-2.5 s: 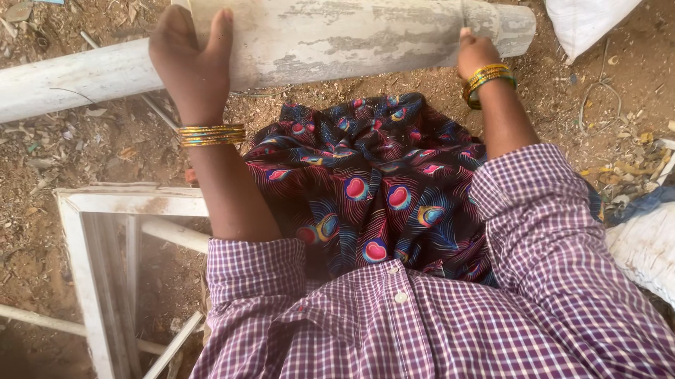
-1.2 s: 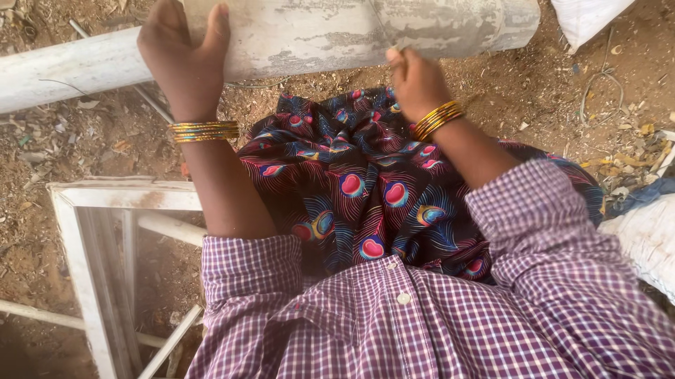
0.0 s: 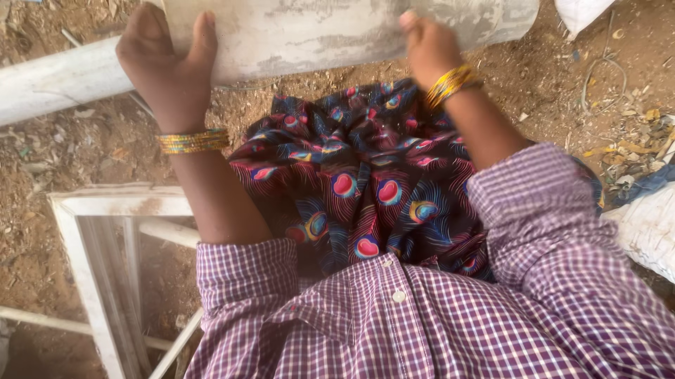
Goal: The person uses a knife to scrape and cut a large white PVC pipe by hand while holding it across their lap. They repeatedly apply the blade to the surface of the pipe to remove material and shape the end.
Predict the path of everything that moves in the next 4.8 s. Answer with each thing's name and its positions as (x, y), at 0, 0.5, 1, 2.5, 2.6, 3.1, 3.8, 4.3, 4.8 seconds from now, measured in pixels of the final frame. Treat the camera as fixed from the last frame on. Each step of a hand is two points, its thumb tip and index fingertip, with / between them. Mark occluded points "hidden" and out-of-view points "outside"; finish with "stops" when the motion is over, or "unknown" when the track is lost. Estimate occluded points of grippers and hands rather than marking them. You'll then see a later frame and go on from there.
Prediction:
large knife with cloth-wrapped handle: (402, 8) (377, 13) (444, 30) (450, 6) (448, 9) (434, 9) (419, 12) (419, 12) (379, 28)
left hand: (204, 9)/(174, 30) (205, 5)/outside (208, 6)/(189, 6) (201, 9)/outside (201, 8)/outside (197, 3)/(181, 17) outside/(178, 5) outside (177, 15)/(169, 40)
right hand: (402, 12)/(405, 34) (391, 28)/(391, 30) (454, 27)/(443, 32) (448, 21)/(442, 40) (450, 22)/(442, 42) (436, 19)/(429, 42) (428, 23)/(422, 29) (430, 30)/(428, 30) (385, 47)/(392, 58)

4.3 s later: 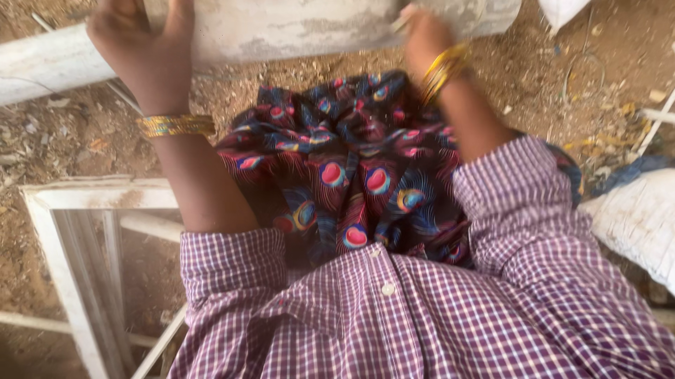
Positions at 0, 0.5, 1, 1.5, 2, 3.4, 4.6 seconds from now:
short white PVC pipe with gray patches: (332, 23) (322, 27) (325, 20) (327, 25) (315, 30) (316, 28) (311, 24)
large knife with cloth-wrapped handle: (404, 8) (365, 24) (452, 7) (382, 20) (393, 20) (431, 24) (436, 7)
left hand: outside (163, 11)/(155, 36) (145, 12)/(145, 13) outside/(150, 30) outside/(113, 38) outside/(128, 35) outside/(118, 38)
right hand: (415, 26)/(413, 27) (371, 42)/(378, 53) (448, 22)/(445, 38) (389, 29)/(386, 37) (396, 31)/(391, 34) (425, 41)/(418, 46) (435, 16)/(432, 42)

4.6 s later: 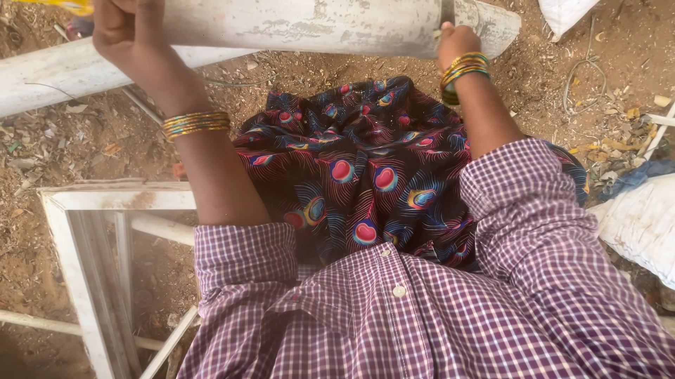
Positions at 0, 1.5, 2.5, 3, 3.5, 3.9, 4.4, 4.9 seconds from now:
short white PVC pipe with gray patches: (332, 23) (315, 22) (318, 42) (308, 40) stops
large knife with cloth-wrapped handle: (447, 14) (401, 17) (393, 29) (371, 29) (385, 24) (434, 27) stops
left hand: outside/(145, 30) outside/(158, 39) (150, 17)/(142, 18) (140, 8)/(143, 21) (136, 3)/(141, 15) (139, 5)/(144, 17) stops
right hand: (447, 22)/(442, 47) (409, 41)/(406, 49) (400, 47)/(398, 56) (378, 53)/(376, 55) (383, 50)/(381, 58) (431, 36)/(424, 51) (432, 38)/(425, 47) (427, 38)/(426, 56)

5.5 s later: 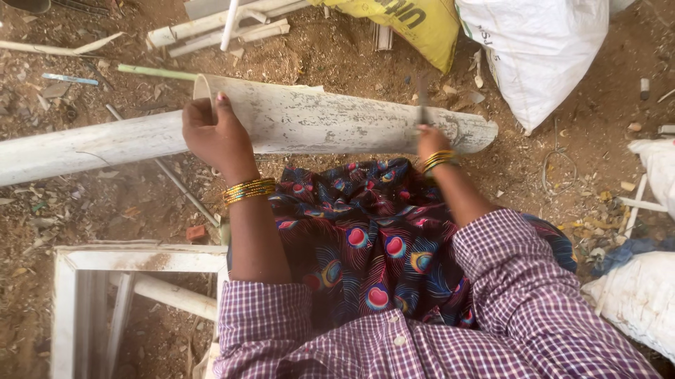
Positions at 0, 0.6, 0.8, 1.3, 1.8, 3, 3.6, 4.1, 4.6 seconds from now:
large knife with cloth-wrapped handle: (423, 114) (383, 113) (400, 110) (365, 115) (377, 112) (425, 117) (432, 118) (433, 128) (421, 124)
right hand: (421, 124)/(418, 133) (388, 131)/(387, 134) (407, 131)/(400, 133) (377, 133)/(378, 133) (385, 131)/(388, 142) (425, 125)/(420, 130) (425, 125)/(425, 134) (425, 133)/(422, 148) (420, 130)/(419, 144)

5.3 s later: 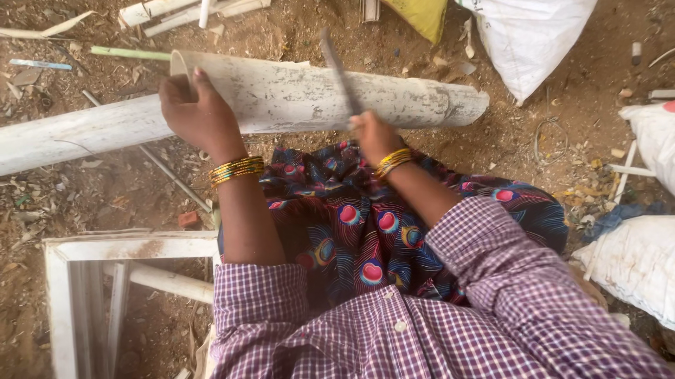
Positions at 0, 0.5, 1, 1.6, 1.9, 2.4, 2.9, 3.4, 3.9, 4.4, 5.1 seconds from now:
large knife with cloth-wrapped handle: (350, 101) (338, 103) (324, 103) (371, 92) (333, 109) (359, 101) (322, 110) (359, 93) (353, 103) (342, 104) (398, 98)
left hand: (194, 69)/(197, 77) (196, 72)/(198, 78) (194, 68)/(197, 77) (196, 70)/(197, 81) (194, 68)/(198, 80) (196, 67)/(198, 79) (196, 66)/(199, 79) (198, 64)/(201, 77) (199, 48)/(211, 81) (195, 53)/(208, 81) (192, 57)/(205, 87)
right hand: (359, 118)/(364, 124) (347, 124)/(355, 134) (339, 121)/(348, 128) (357, 105)/(367, 119) (334, 127)/(345, 130) (346, 122)/(349, 137) (328, 126)/(337, 135) (360, 113)/(356, 122) (355, 117)/(360, 133) (351, 123)/(359, 135) (395, 113)/(399, 124)

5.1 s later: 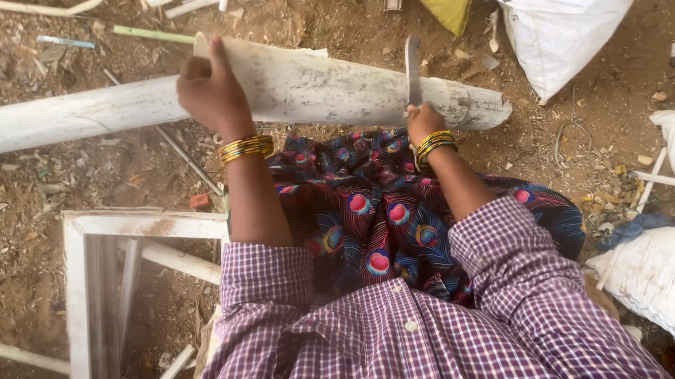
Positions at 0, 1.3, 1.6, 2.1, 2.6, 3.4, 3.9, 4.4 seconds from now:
large knife with cloth-wrapped handle: (415, 93) (374, 93) (333, 101) (316, 106) (350, 94) (360, 93) (327, 115) (352, 107)
right hand: (411, 108)/(414, 119) (375, 106)/(372, 110) (338, 118)/(346, 130) (324, 122)/(332, 134) (340, 114)/(349, 122) (348, 113)/(350, 123) (335, 127)/(345, 136) (364, 118)/(374, 129)

